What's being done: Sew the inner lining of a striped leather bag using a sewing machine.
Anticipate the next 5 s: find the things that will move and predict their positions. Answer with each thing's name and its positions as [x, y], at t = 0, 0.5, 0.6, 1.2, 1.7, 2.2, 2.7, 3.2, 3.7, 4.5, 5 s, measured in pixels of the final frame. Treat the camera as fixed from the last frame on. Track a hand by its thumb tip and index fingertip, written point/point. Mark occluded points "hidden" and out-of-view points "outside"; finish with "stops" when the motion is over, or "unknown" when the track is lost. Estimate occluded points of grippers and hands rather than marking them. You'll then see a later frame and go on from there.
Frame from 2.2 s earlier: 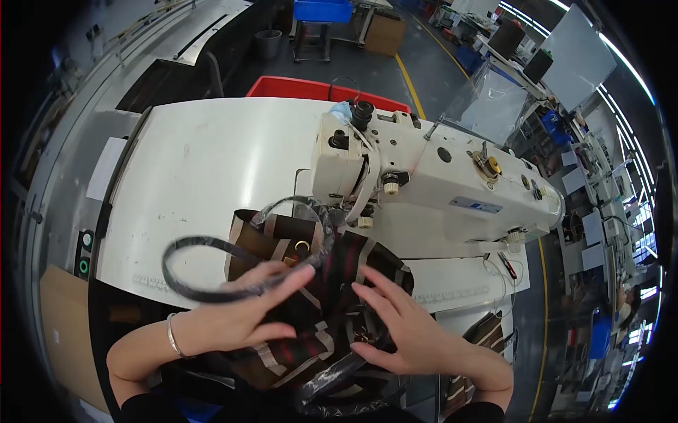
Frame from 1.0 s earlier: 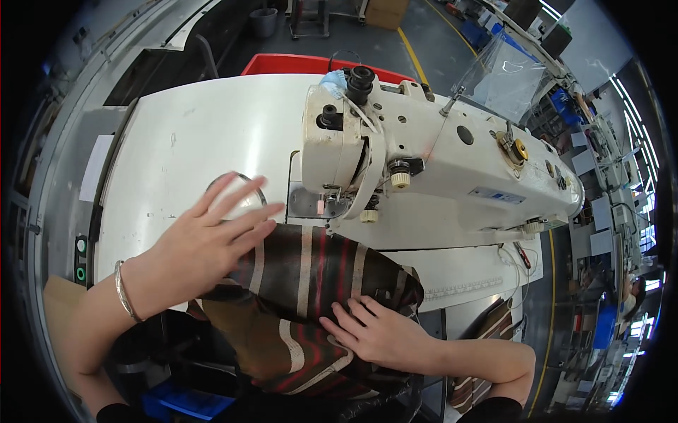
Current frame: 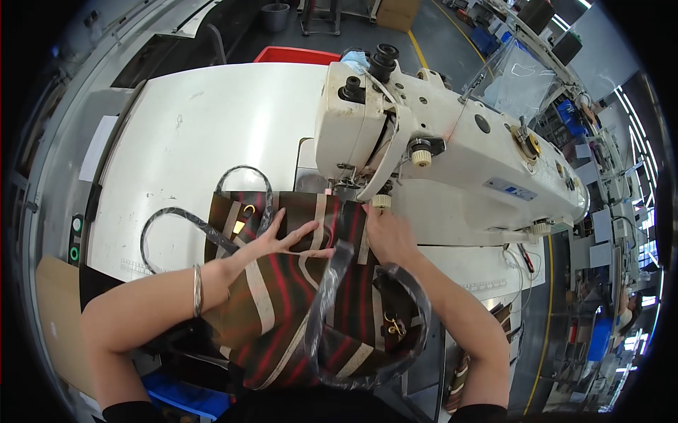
striped leather bag with black handles: [312, 288] [305, 293] [291, 291] [320, 310] [314, 277] [299, 266] [325, 291] [327, 294] [329, 299] [304, 294] [309, 303]
left hand: [296, 277]/[330, 261] [285, 267]/[313, 252] [288, 258]/[310, 244] [297, 303]/[317, 245] [335, 332]/[359, 306] [318, 325]/[327, 328] [284, 281]/[307, 257] [297, 317]/[315, 300] [298, 314]/[318, 290] [260, 288]/[279, 277] [314, 295]/[333, 260]
right hand: [371, 223]/[376, 214] [357, 211]/[361, 204] [361, 211]/[364, 206] [348, 212]/[351, 210] [373, 217]/[373, 208] [346, 287]/[306, 299] [501, 290]/[504, 277] [360, 302]/[365, 298] [355, 315]/[355, 262] [321, 282]/[318, 254] [361, 254]/[365, 222]

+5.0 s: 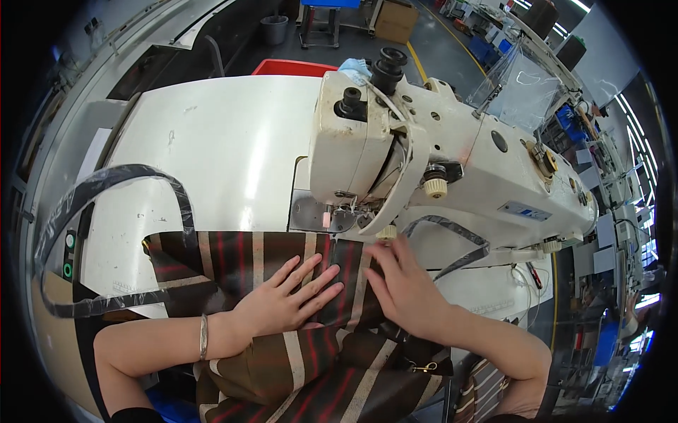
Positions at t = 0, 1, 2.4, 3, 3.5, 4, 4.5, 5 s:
striped leather bag with black handles: [307, 333] [302, 329] [307, 328] [301, 302] [297, 286] [299, 287] [312, 281] [328, 289]
left hand: [314, 323]/[333, 287] [336, 262]/[330, 265] [339, 263]/[330, 227] [328, 270]/[336, 234] [320, 276]/[334, 243] [301, 260]/[319, 238] [319, 347]/[355, 320] [324, 301]/[337, 279]
right hand: [363, 282]/[366, 248] [350, 259]/[354, 249] [339, 250]/[341, 251] [330, 234]/[338, 227] [330, 228]/[340, 226] [328, 227]/[335, 220] [326, 230]/[334, 224] [326, 232]/[331, 227]

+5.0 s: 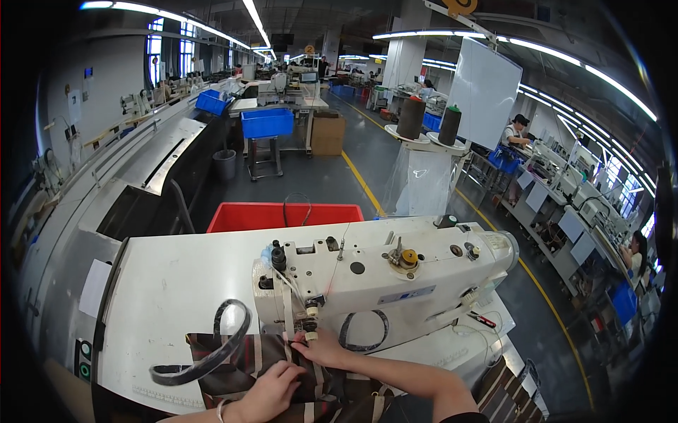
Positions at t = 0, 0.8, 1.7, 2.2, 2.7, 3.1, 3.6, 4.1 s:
striped leather bag with black handles: [302, 383] [301, 408] [304, 410] [304, 393] [296, 390] [286, 403] [282, 410] [302, 403]
left hand: [298, 389]/[302, 372] [287, 420]/[292, 401] [294, 391]/[299, 365] [299, 385]/[301, 363] [292, 371]/[296, 353] [281, 370]/[295, 347] [283, 374]/[296, 347] [288, 374]/[295, 349]
right hand: [293, 345]/[297, 341] [296, 345]/[301, 345] [300, 350]/[305, 350] [323, 352]/[339, 343] [325, 346]/[330, 342] [324, 335]/[329, 320] outside [349, 416]/[360, 406]

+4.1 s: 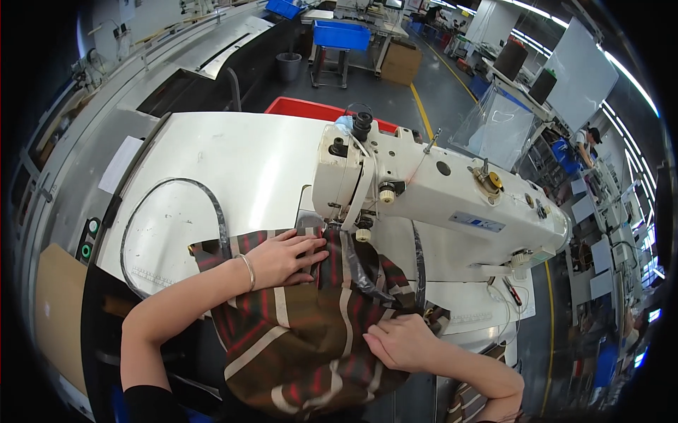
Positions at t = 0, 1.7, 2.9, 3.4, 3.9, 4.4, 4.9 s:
striped leather bag with black handles: [316, 317] [314, 326] [314, 335] [317, 338] [318, 338] [314, 324] [315, 317]
left hand: [310, 280]/[327, 253] [322, 266]/[320, 260] [338, 272]/[329, 259] [332, 292]/[322, 275] [332, 269]/[320, 267] [313, 254]/[301, 234] [313, 276]/[327, 251]
right hand: [363, 346]/[376, 338] [345, 265]/[344, 257] [348, 262]/[343, 252] [344, 263]/[342, 255] [329, 248]/[332, 247] [323, 241]/[327, 241] [329, 247]/[331, 248]

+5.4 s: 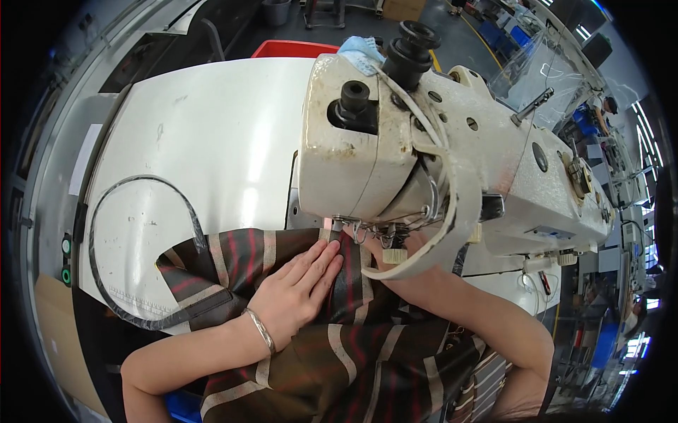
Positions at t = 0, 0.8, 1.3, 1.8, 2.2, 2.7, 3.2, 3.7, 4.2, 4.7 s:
left hand: [305, 297]/[334, 254] [324, 257]/[302, 238] [324, 252]/[318, 246] [329, 261]/[322, 263] [329, 260]/[318, 263] [331, 260]/[321, 259] [334, 261]/[326, 249] [338, 262]/[330, 249] [340, 276]/[324, 272] [330, 257]/[326, 248]
right hand: [375, 258]/[363, 246] [373, 267]/[373, 266] [366, 257]/[374, 260] [345, 263]/[366, 258] [343, 260]/[364, 258] [341, 258]/[357, 255] [342, 257]/[351, 246] [342, 261]/[349, 250] [342, 257]/[348, 252] [338, 245]/[342, 237]

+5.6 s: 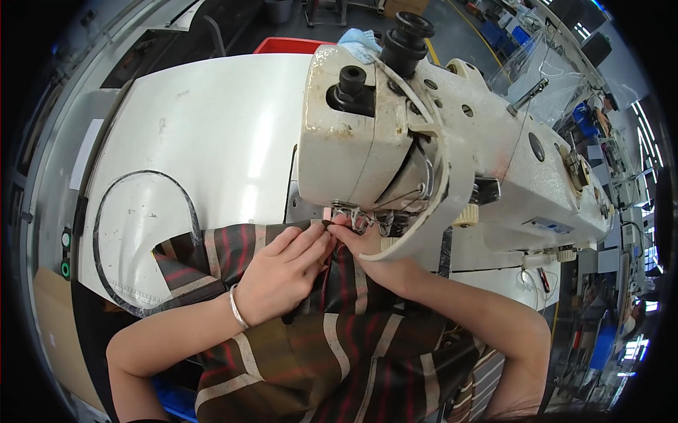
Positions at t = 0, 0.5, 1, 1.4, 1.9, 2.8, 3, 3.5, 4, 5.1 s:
striped leather bag with black handles: [320, 330] [320, 331] [320, 328] [318, 327] [318, 323] [319, 325] [320, 324] [324, 320] stops
left hand: [310, 270]/[328, 239] [309, 272]/[329, 239] [307, 272]/[329, 233] [306, 265]/[327, 232] [311, 261]/[332, 224] [312, 258]/[329, 231] [314, 259]/[329, 231] [310, 256]/[331, 224] stops
right hand: [335, 230]/[335, 222] [367, 260]/[360, 244] [364, 254]/[362, 245] [362, 255]/[356, 246] [384, 230]/[384, 217] [389, 244]/[388, 231] [398, 243]/[391, 230] [407, 237]/[408, 227] [416, 225]/[410, 218] [409, 237]/[405, 225]

